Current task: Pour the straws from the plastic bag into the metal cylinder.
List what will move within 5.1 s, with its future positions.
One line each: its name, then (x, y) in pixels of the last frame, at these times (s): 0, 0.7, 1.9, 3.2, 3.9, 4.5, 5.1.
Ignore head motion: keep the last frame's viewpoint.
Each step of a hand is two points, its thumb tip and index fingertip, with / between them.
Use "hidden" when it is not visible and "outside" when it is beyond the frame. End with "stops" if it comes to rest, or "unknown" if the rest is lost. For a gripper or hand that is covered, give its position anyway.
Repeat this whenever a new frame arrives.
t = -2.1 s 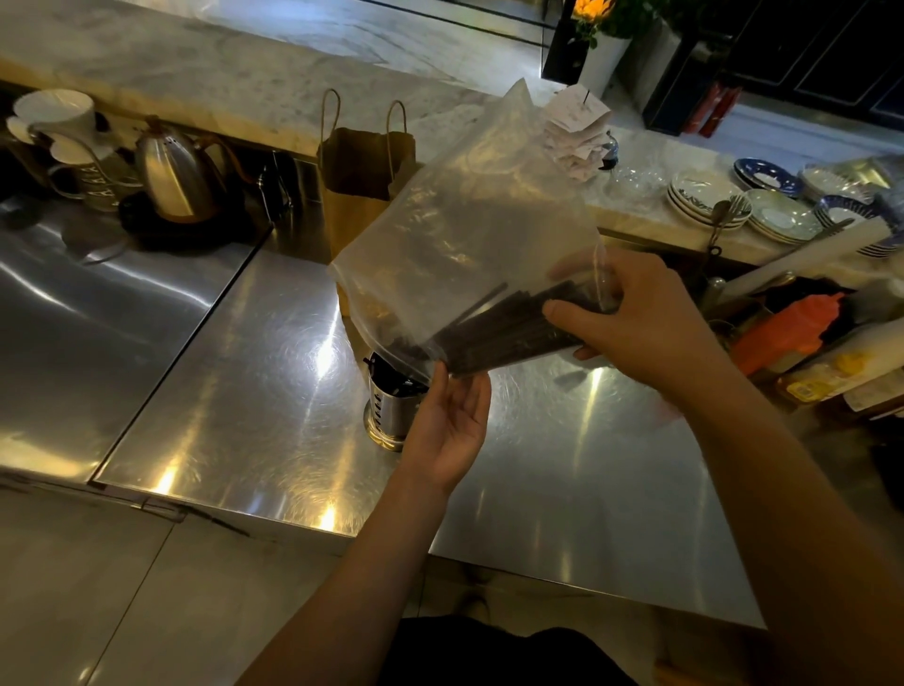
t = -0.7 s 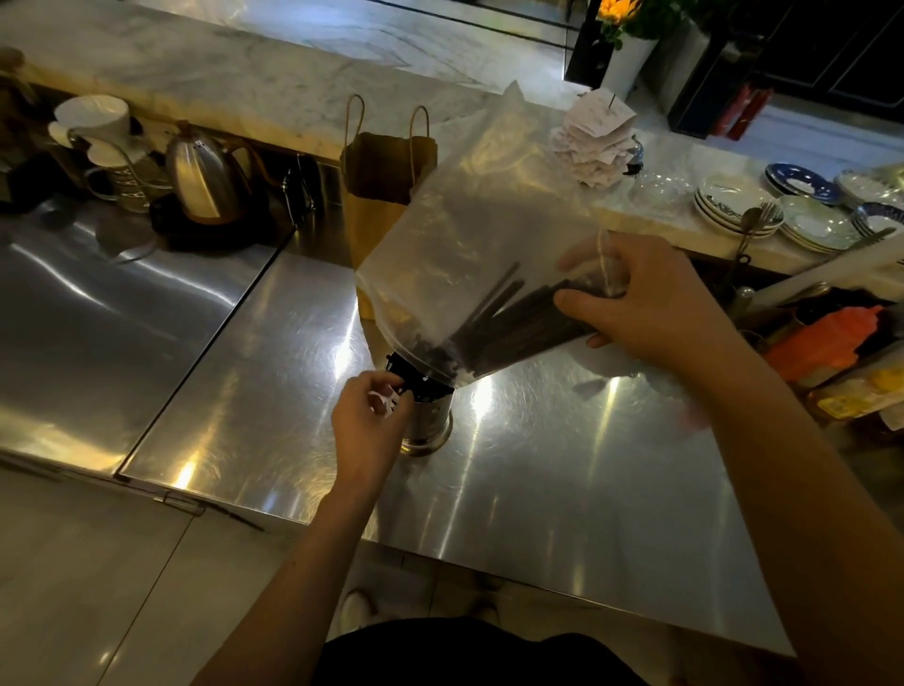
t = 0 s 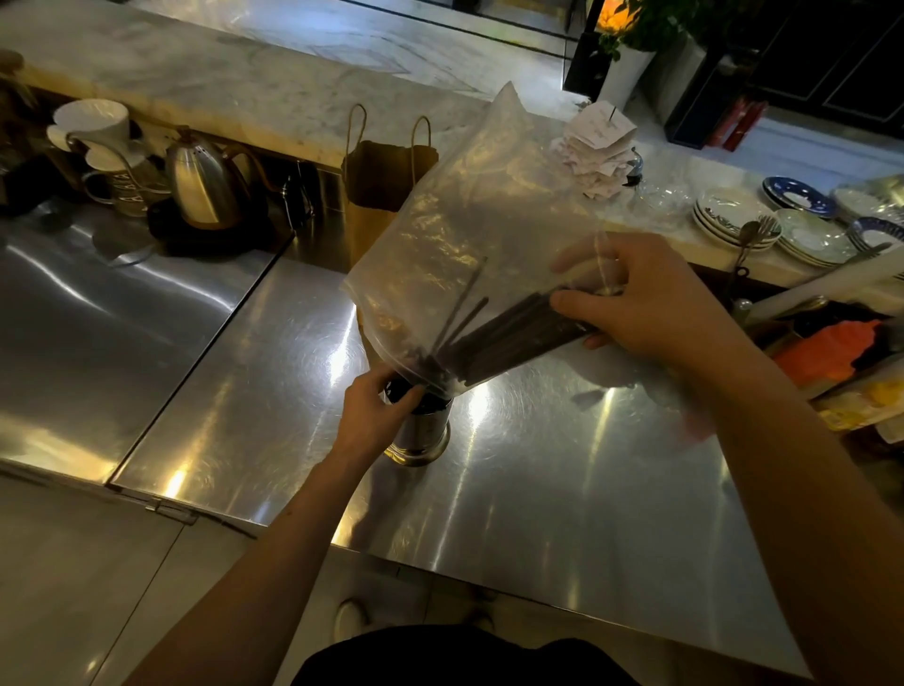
clear plastic bag: (480, 248) (482, 233) (464, 237) (452, 235) stops
bunch of black straws: (506, 337) (505, 326) (504, 327) (501, 331) (496, 335) (480, 344) (464, 356)
right hand: (555, 293)/(555, 261) (554, 274)/(553, 245) (544, 274)/(545, 248) (542, 271)/(541, 250) (539, 276)/(538, 248) (538, 270)/(538, 246) (541, 268)/(537, 240)

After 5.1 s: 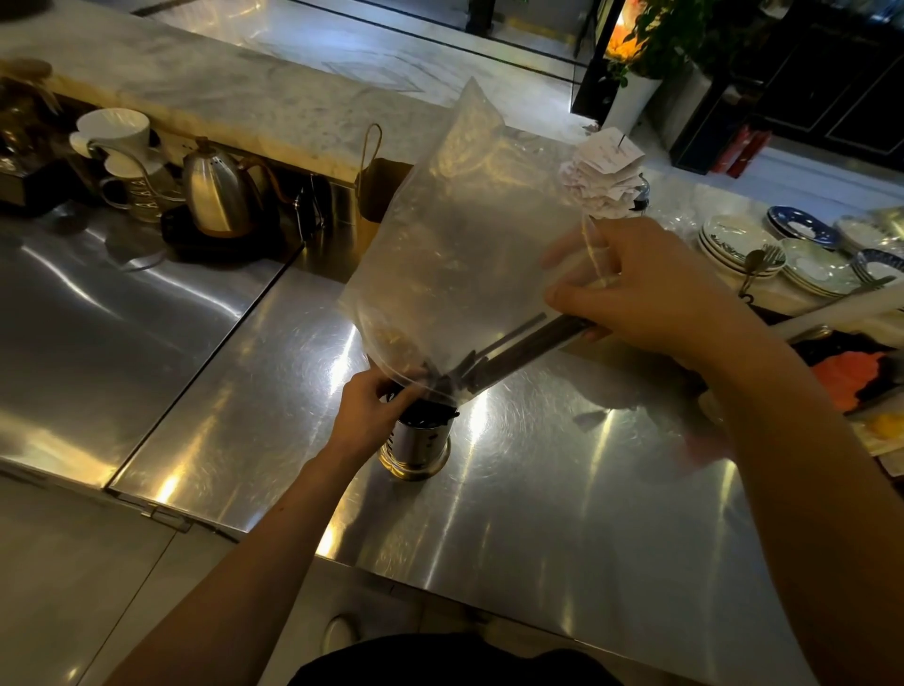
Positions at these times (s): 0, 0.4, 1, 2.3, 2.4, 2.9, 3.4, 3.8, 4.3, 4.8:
clear plastic bag: (463, 255) (465, 256) (449, 248) (434, 249) (432, 246) (435, 227) (437, 232) (429, 219) (427, 202) (425, 226)
bunch of black straws: (473, 375) (463, 387) (445, 391) (430, 402) stops
left hand: (421, 386)/(420, 373) (435, 399)/(426, 376) (433, 396)/(421, 368) (426, 388)/(418, 363) (427, 387)/(417, 363) (418, 372)/(423, 365) (429, 370)/(434, 369) (419, 370)/(425, 358) (413, 370)/(417, 359) (419, 360)/(425, 360)
right hand: (552, 292)/(549, 264) (551, 291)/(544, 264) (536, 273)/(530, 251) (516, 260)/(518, 242) (515, 258)/(515, 240) (528, 233)/(525, 212) (522, 240)/(520, 221) (519, 227)/(516, 207) (524, 215)/(522, 192) (521, 236)/(515, 216)

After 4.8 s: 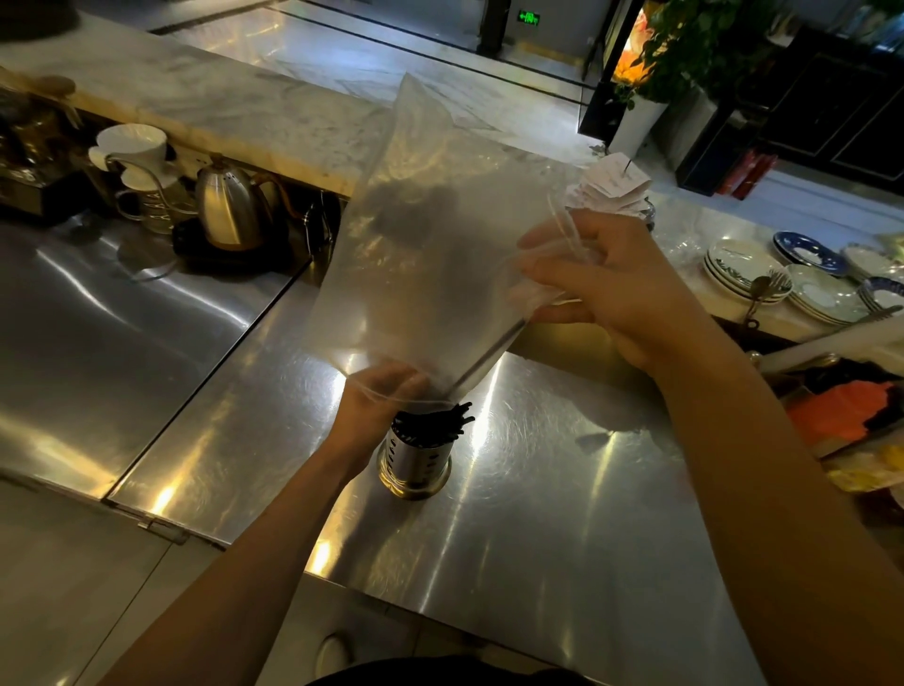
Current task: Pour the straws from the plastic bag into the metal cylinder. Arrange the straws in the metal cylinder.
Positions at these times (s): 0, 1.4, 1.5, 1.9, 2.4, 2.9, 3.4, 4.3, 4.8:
clear plastic bag: (431, 252) (445, 226) (443, 226) (494, 215) (521, 260) (545, 321) (587, 356) (538, 431) (532, 426)
bunch of black straws: (429, 423) (437, 421) (440, 421) (438, 411) (432, 416) (431, 422) (433, 411) (425, 408) (430, 403)
left hand: (422, 380)/(427, 380) (446, 412)/(444, 397) (447, 406)/(446, 399) (433, 407)/(435, 392) (412, 396)/(416, 380) (409, 390)/(412, 369) (407, 390)/(407, 373) (440, 459)/(385, 369) (436, 445)/(407, 359)
right hand: (525, 263)/(520, 244) (552, 239)/(545, 222) (551, 245)/(546, 225) (592, 237)/(590, 221) (624, 285)/(612, 285) (649, 362)/(628, 355) (638, 435)/(634, 427) (575, 488)/(567, 485) (539, 485)/(535, 508)

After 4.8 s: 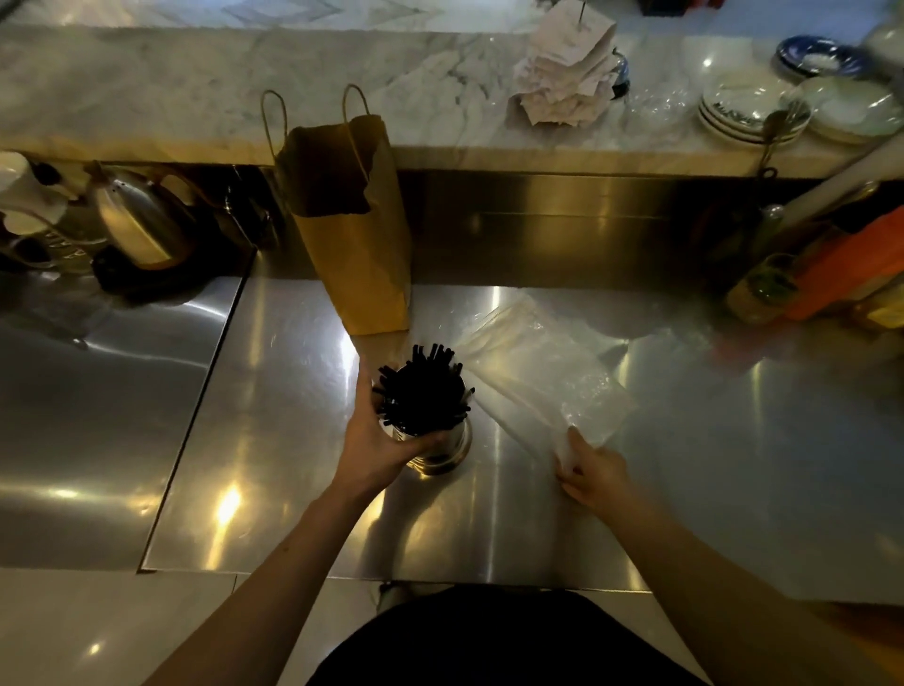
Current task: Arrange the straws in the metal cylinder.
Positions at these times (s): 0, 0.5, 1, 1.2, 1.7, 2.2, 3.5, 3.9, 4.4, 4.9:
clear plastic bag: (544, 368) (448, 364) stops
left hand: (445, 432)/(381, 354) (435, 436)/(406, 365) (437, 425)/(432, 350) (440, 403)/(432, 366) (432, 414)/(425, 364) (390, 395)/(384, 368) (383, 388)/(385, 371) (383, 387)/(386, 373) (386, 390)/(386, 374) (390, 391)/(380, 367)
right hand: (566, 425)/(568, 447) (482, 426)/(510, 369) (433, 427)/(434, 347) (440, 402)/(429, 362) (446, 387)/(439, 372) (449, 375)/(443, 359) (456, 372)/(449, 360) (457, 376)/(454, 371) (461, 376)/(456, 370) (501, 346)/(495, 343)

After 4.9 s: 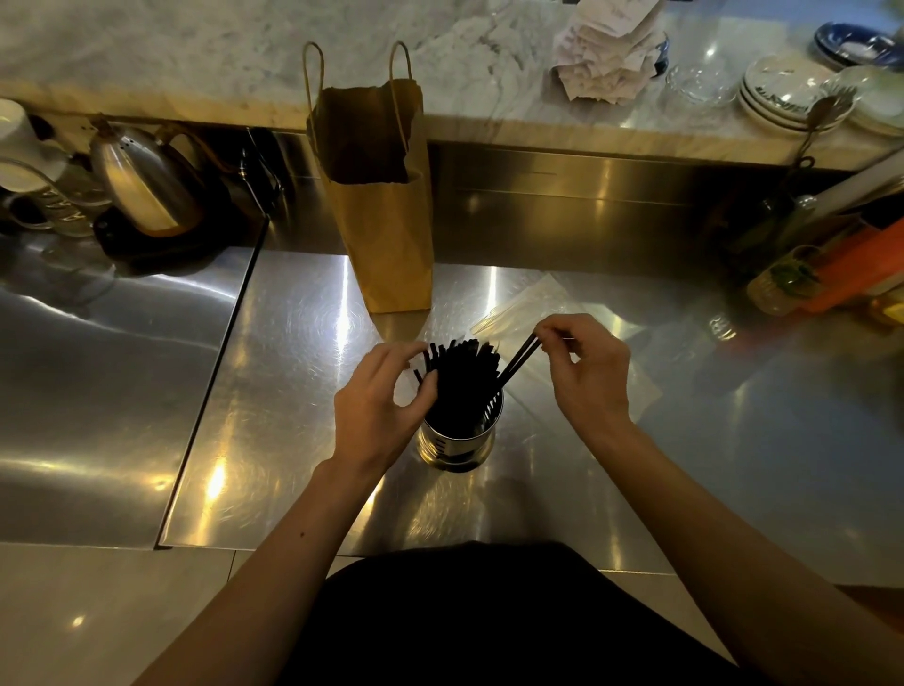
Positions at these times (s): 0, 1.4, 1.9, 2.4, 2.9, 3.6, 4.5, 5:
pair of black straws: (517, 361) (483, 321) (437, 338) hidden hidden hidden hidden hidden
pair of black straws: hidden hidden hidden hidden hidden (529, 351) (509, 315) (484, 325)
left hand: (434, 370)/(423, 346) (415, 302)/(420, 285) (415, 309)/(397, 285) (440, 387)/(440, 365) (440, 382)/(441, 364) (453, 383)/(446, 353) (426, 322)/(416, 301) (417, 295)/(413, 277)
right hand: (549, 327)/(543, 324) (558, 338)/(552, 328) (516, 357)/(512, 345) (500, 365)/(496, 355) (508, 361)/(506, 351) (572, 315)/(571, 303) (600, 317)/(605, 311) (548, 355)/(547, 354)

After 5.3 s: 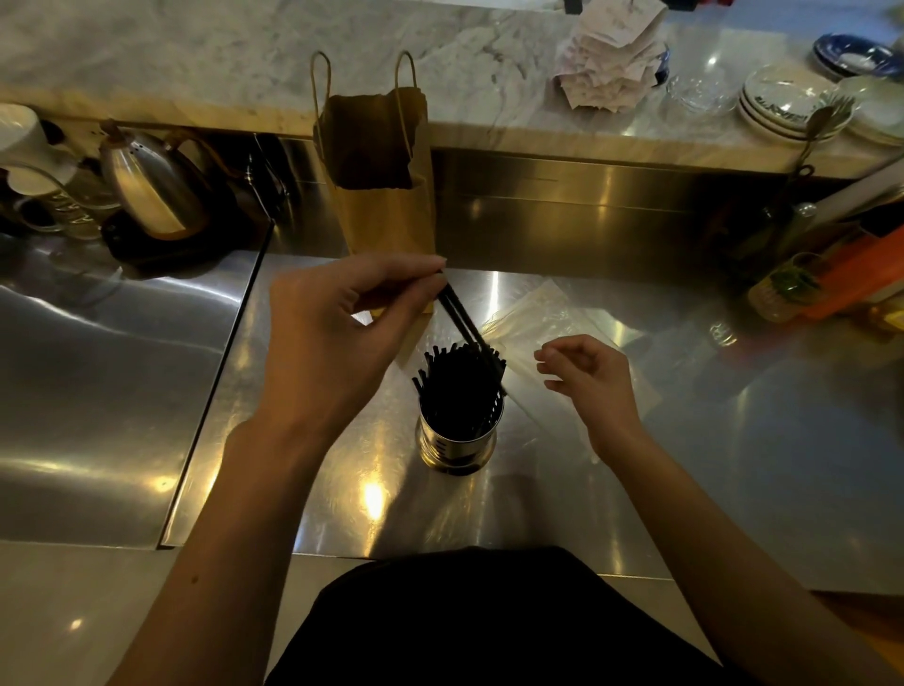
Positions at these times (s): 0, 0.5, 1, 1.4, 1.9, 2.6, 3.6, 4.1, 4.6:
left hand: (434, 281)/(432, 244) (449, 361)/(458, 342) (459, 379)/(458, 359) (434, 373)/(437, 348) (433, 376)/(436, 357) (439, 369)/(428, 343) (432, 368)/(435, 354) (431, 371)/(430, 361) (431, 371)/(431, 354)
right hand: (548, 354)/(545, 351) (534, 361)/(530, 356) (496, 360)/(491, 352) (506, 364)/(499, 355) (509, 371)/(506, 364) (499, 370)/(499, 350) (502, 365)/(496, 355) stops

